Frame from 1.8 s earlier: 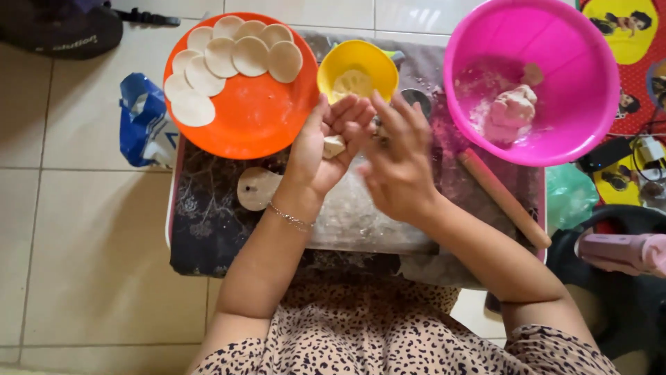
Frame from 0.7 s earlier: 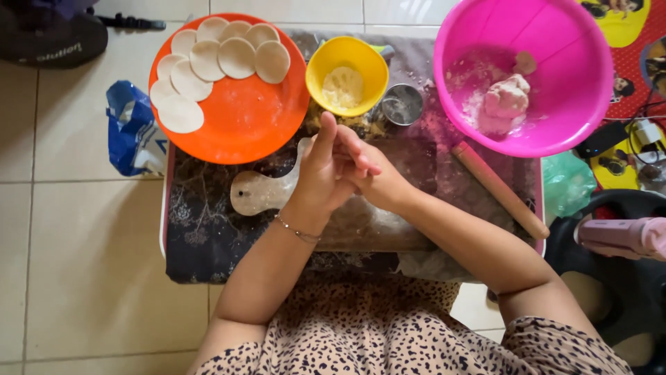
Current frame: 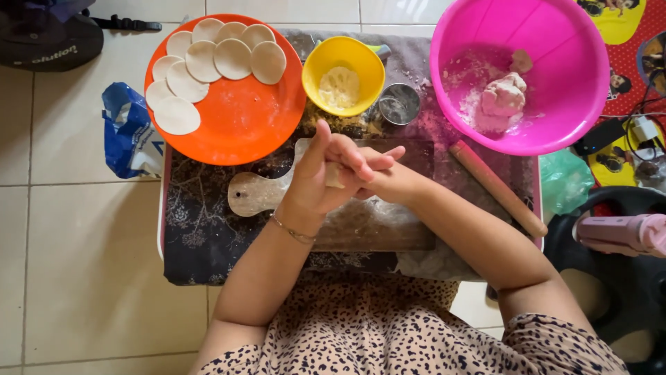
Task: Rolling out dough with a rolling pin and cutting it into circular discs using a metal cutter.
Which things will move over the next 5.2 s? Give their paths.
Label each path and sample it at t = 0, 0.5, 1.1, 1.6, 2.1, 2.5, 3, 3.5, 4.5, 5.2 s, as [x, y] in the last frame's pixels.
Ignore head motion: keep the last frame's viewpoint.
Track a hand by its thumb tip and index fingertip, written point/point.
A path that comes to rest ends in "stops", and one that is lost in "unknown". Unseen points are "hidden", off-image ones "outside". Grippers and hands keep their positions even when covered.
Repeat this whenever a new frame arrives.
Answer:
small piece of white dough: [334, 175] [341, 167] [337, 166] [336, 161] [338, 177] [337, 166] [331, 153] [331, 154] [344, 159] [345, 161]
left hand: [316, 121]/[354, 166] [319, 111]/[365, 135] [313, 105]/[381, 121] [310, 113]/[381, 129] [318, 109]/[386, 149] [306, 109]/[347, 120] [296, 106]/[357, 94] [304, 103]/[353, 86] [309, 105]/[350, 100] [324, 107]/[361, 104]
right hand: [344, 177]/[352, 185] [341, 170]/[330, 170] [348, 174]/[334, 150] [340, 175]/[333, 159] [342, 160]/[338, 172] [336, 149]/[334, 157] [336, 168]/[333, 140] [336, 164]/[341, 147] [342, 163]/[341, 158] [345, 156]/[338, 142]

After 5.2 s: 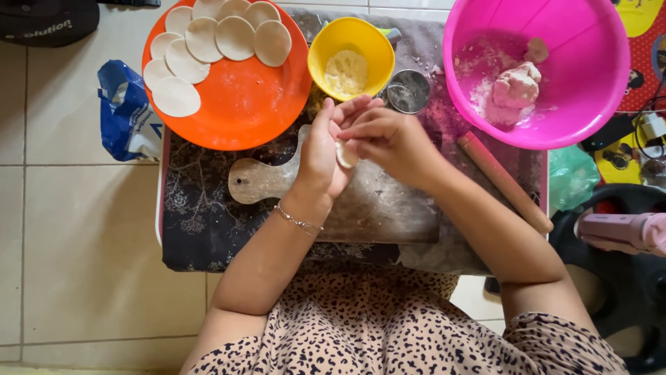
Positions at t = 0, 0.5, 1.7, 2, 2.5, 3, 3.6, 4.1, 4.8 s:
small piece of white dough: [347, 154] [346, 156] [376, 109] [377, 110] [374, 113] [372, 116] [363, 103] [362, 109] [365, 104]
left hand: [326, 97]/[364, 95] [319, 97]/[362, 96] [369, 116]/[362, 101] [372, 116]/[365, 100] [365, 111]/[364, 107] [365, 108]/[363, 103] [350, 101]/[351, 98] [355, 106]/[355, 99] [366, 109]/[361, 95]
right hand: [346, 149]/[340, 134] [345, 170]/[335, 142] [382, 102]/[378, 95] [386, 100]/[382, 96] [382, 102]/[381, 98] [373, 111]/[377, 112] [373, 106]/[373, 103] [367, 110]/[370, 96] [372, 101]/[371, 101]

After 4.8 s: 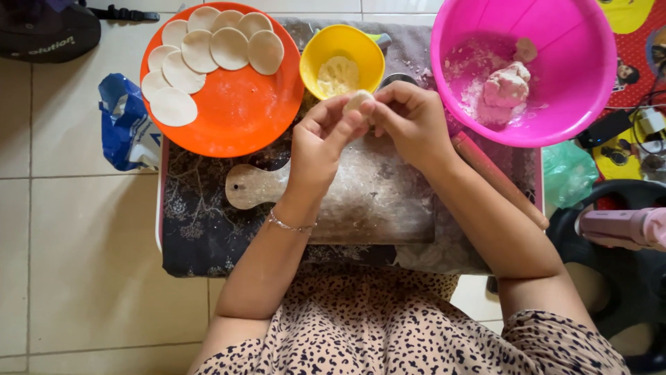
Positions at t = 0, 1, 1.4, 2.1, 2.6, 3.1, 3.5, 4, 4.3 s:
small piece of white dough: [358, 105] [355, 159] [353, 168] [347, 170] stops
wooden rolling pin: [499, 179] [499, 179] [499, 179] [481, 162] [488, 165] [346, 165] [346, 161] [345, 158] [346, 167]
left hand: [358, 110]/[354, 97] [361, 165]/[354, 148] [355, 182]/[348, 152] [367, 220]/[349, 169] [367, 212]/[351, 169] [330, 125]/[296, 83] [336, 120]/[305, 77] [331, 121]/[299, 80] [337, 152]/[308, 106]
right hand: [366, 103]/[364, 102] [411, 130]/[403, 103] [486, 160]/[491, 147] [485, 179]/[495, 159] [484, 184]/[496, 163] [349, 173]/[343, 151] [377, 149]/[388, 125] [377, 151]/[388, 123] [381, 175]/[389, 140]

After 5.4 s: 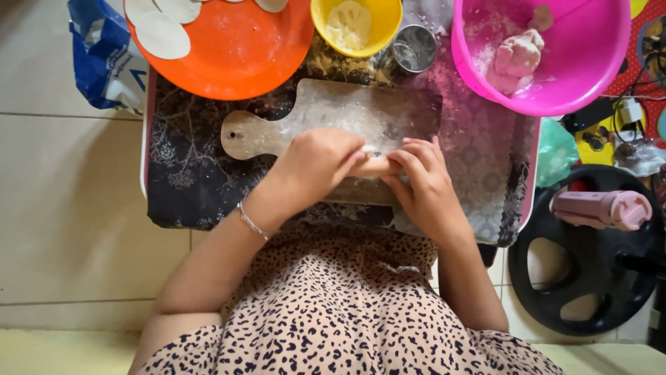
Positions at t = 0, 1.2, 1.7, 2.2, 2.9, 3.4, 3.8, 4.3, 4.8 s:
wooden rolling pin: [366, 167] [360, 137] [362, 154] [362, 141] [365, 165] [363, 162] [358, 157] [357, 164] [363, 182]
left hand: [361, 157]/[361, 145] [337, 78]/[305, 30] [345, 115]/[314, 61] [344, 87]/[315, 38] [349, 140]/[322, 88] [362, 128]/[331, 45] [344, 182]/[344, 143] [345, 201]/[344, 151] [365, 144]/[361, 141]
right hand: [381, 178]/[388, 152] [396, 108]/[421, 75] [394, 131]/[420, 98] [397, 106]/[425, 77] [394, 148]/[420, 113] [390, 148]/[419, 107] [369, 179]/[375, 141] [366, 191]/[374, 147] [374, 190]/[373, 171]

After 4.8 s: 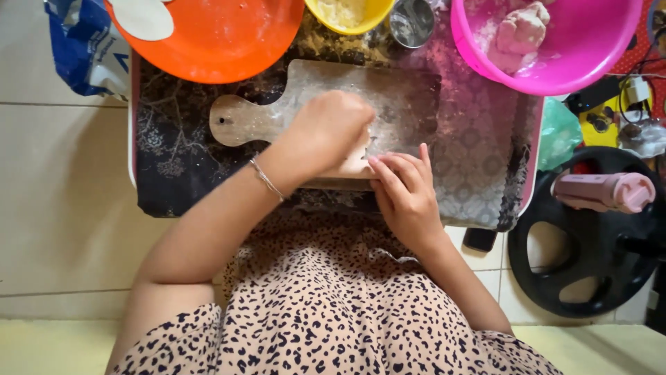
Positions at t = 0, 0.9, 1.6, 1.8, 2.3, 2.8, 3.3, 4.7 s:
small piece of white dough: [360, 144] [346, 140] stops
wooden rolling pin: [359, 170] [345, 133] [355, 147] [355, 143] [354, 155] [354, 164] [352, 140] [351, 114]
left hand: [361, 130]/[357, 127] [333, 101]/[328, 57] [338, 130]/[324, 77] [338, 121]/[324, 65] [336, 143]/[322, 89] [334, 164]/[324, 112] [330, 111]/[308, 54] [329, 55]/[301, 4]
right hand: [371, 178]/[369, 158] [378, 152]/[377, 126] [388, 132]/[405, 93] [386, 121]/[407, 85] [386, 139]/[407, 102] [380, 160]/[405, 121] [385, 109]/[419, 70] [385, 60]/[420, 18]

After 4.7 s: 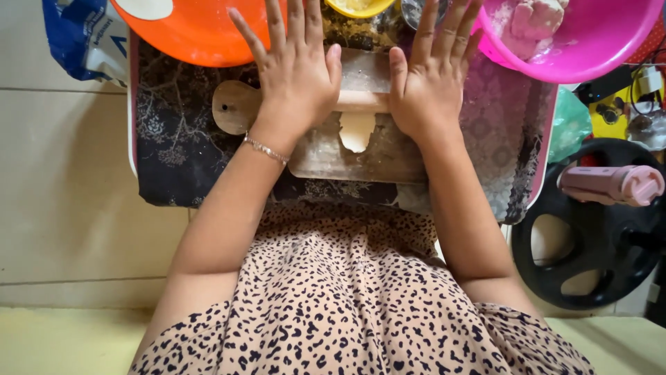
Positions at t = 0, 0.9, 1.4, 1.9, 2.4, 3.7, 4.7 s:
small piece of white dough: [357, 129] [357, 129] [361, 124] [376, 139] [372, 131] stops
wooden rolling pin: [360, 101] [355, 159] [503, 139] [506, 135] [361, 132] [368, 118] [372, 119]
left hand: [338, 39]/outside [328, 133]/[296, 86] [366, 146]/[342, 115] [365, 130]/[362, 104] [329, 66]/[322, 45] [350, 44]/outside [362, 58]/outside
right hand: [396, 45]/outside [382, 168]/[386, 146] [494, 158]/[517, 141] [496, 160]/[518, 144] [394, 151]/[402, 127] [409, 65]/[441, 32] [413, 75]/[446, 40]

